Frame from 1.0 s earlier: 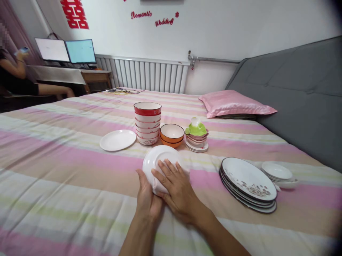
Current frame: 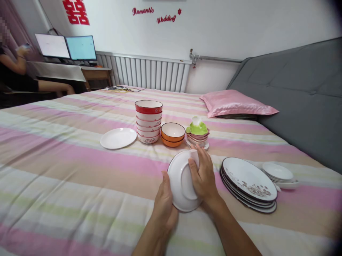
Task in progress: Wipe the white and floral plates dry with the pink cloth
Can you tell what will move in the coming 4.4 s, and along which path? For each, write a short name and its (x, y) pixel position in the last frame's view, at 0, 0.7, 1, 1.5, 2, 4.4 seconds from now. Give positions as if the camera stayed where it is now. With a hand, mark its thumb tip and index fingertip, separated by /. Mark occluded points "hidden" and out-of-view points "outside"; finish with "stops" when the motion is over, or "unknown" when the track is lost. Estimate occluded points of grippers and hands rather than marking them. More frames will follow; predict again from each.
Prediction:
white floral plate with dark rim: (186, 181) (174, 173) (174, 173) (158, 165) (156, 165) (163, 166)
pink cloth: (194, 158) (185, 161) (185, 156) (173, 161) (158, 178) (189, 160)
left hand: (167, 170)/(176, 164) (153, 166)/(162, 159) (153, 166)/(164, 158) (129, 166)/(151, 155) (128, 168)/(149, 160) (136, 168)/(152, 154)
right hand: (190, 159)/(193, 144) (181, 167)/(185, 149) (185, 164)/(185, 146) (174, 173)/(169, 156) (163, 190)/(149, 176) (189, 164)/(192, 147)

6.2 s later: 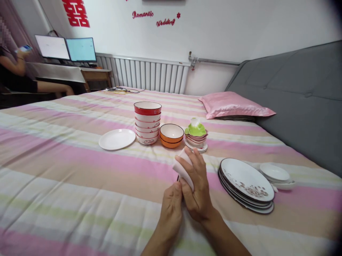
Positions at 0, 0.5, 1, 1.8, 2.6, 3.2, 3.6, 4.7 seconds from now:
white floral plate with dark rim: (181, 179) (190, 184) (175, 174) (152, 163) (153, 164) (144, 165) (150, 162) (176, 181)
pink cloth: (182, 166) (201, 162) (191, 169) (178, 179) (185, 159) (155, 179) (150, 187) (185, 163)
left hand: (182, 180)/(192, 186) (180, 182)/(191, 185) (151, 169)/(161, 161) (123, 167)/(138, 154) (123, 168)/(138, 156) (115, 168)/(134, 156) (131, 169)/(152, 159) (164, 173)/(175, 167)
right hand: (183, 180)/(177, 158) (202, 162)/(196, 149) unknown

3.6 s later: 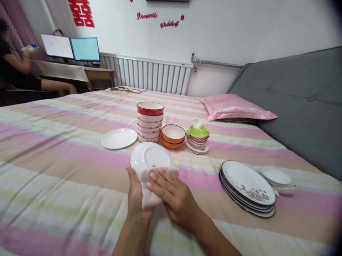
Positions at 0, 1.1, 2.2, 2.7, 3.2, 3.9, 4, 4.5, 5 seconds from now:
white floral plate with dark rim: (152, 162) (178, 181) (153, 165) (148, 163) (161, 164) (177, 171) (178, 175) (178, 179) (162, 169)
pink cloth: (153, 186) (187, 164) (175, 166) (157, 185) (156, 190) (170, 180) (174, 176) (190, 161) (184, 164)
left hand: (134, 168)/(154, 159) (167, 173)/(178, 168) (125, 167)/(138, 154) (122, 168)/(136, 155) (147, 171)/(159, 169) (164, 172)/(173, 168) (167, 173)/(176, 170) (164, 170)/(175, 164) (138, 168)/(148, 156)
right hand: (166, 194)/(148, 184) (194, 172)/(187, 154) (183, 176)/(174, 160) (167, 195)/(152, 181) (165, 195)/(149, 183) (178, 183)/(169, 167) (182, 181)/(173, 163) (196, 169)/(190, 150) (190, 170)/(183, 152)

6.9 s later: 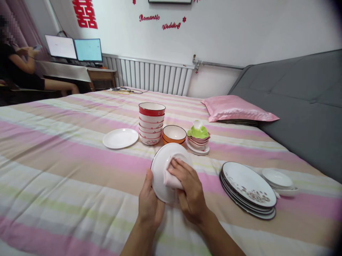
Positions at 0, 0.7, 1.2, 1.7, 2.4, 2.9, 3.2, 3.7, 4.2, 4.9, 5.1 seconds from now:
white floral plate with dark rim: (171, 172) (153, 165) (163, 168) (171, 173) (157, 166) (162, 168) (169, 171) (166, 169) (160, 167) (176, 175) (171, 170)
pink cloth: (172, 177) (164, 183) (177, 170) (174, 175) (167, 188) (177, 172) (176, 172) (167, 187) (176, 180) (174, 180) (165, 190)
left hand: (151, 168)/(164, 158) (129, 167)/(141, 155) (140, 167)/(153, 154) (150, 168)/(164, 158) (132, 168)/(145, 155) (139, 167)/(152, 155) (146, 168)/(160, 156) (142, 168)/(159, 159) (133, 166)/(146, 153) (155, 169)/(169, 159) (149, 169)/(165, 159)
right hand: (180, 185)/(169, 170) (174, 189)/(162, 179) (184, 176)/(176, 164) (180, 183)/(169, 170) (177, 194)/(164, 184) (182, 177)/(175, 165) (183, 179)/(175, 167) (175, 195)/(161, 185) (183, 187)/(174, 177) (180, 188)/(170, 176) (172, 200)/(159, 189)

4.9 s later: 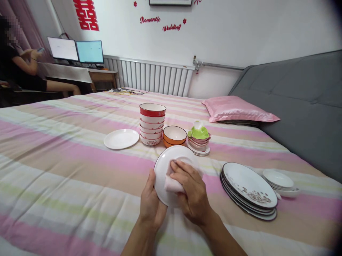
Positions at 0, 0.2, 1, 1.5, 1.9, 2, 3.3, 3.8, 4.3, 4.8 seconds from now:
white floral plate with dark rim: (176, 175) (171, 170) (160, 167) (168, 170) (159, 167) (156, 166) (180, 191) stops
pink cloth: (174, 181) (166, 191) (200, 174) (196, 170) (185, 184) (184, 183) (193, 178) (173, 184) (181, 177) (187, 185)
left hand: (155, 170)/(169, 160) (150, 170)/(166, 160) (131, 166)/(143, 154) (142, 167)/(153, 155) (131, 165)/(143, 155) (139, 162)/(142, 156) (161, 184)/(159, 186) (161, 190)/(163, 188) stops
right hand: (180, 188)/(170, 176) (173, 200)/(159, 190) (205, 169)/(197, 169) (198, 158)/(189, 154) (187, 164)/(180, 161) (187, 165)/(183, 163) (178, 181)/(177, 169) (171, 193)/(157, 187) (172, 185)/(168, 170) (192, 193)/(187, 181)

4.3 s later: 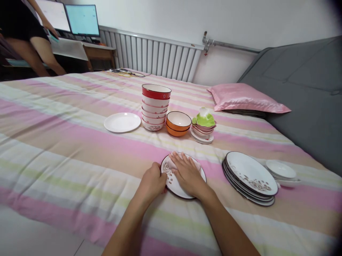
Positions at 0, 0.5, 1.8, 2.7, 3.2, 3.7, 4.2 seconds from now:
pink cloth: (183, 162) (188, 170) (176, 162) (186, 181) (191, 169) (179, 178) (193, 172)
left hand: (162, 174)/(164, 172) (162, 174)/(164, 171) (155, 167)/(148, 156) (159, 195)/(159, 172) (159, 196)/(161, 174) stops
right hand: (173, 169)/(170, 155) (192, 178)/(188, 166) (170, 170)/(169, 156) (184, 189)/(186, 174) (175, 168)/(179, 160) (162, 182)/(164, 166) (186, 173)/(189, 161)

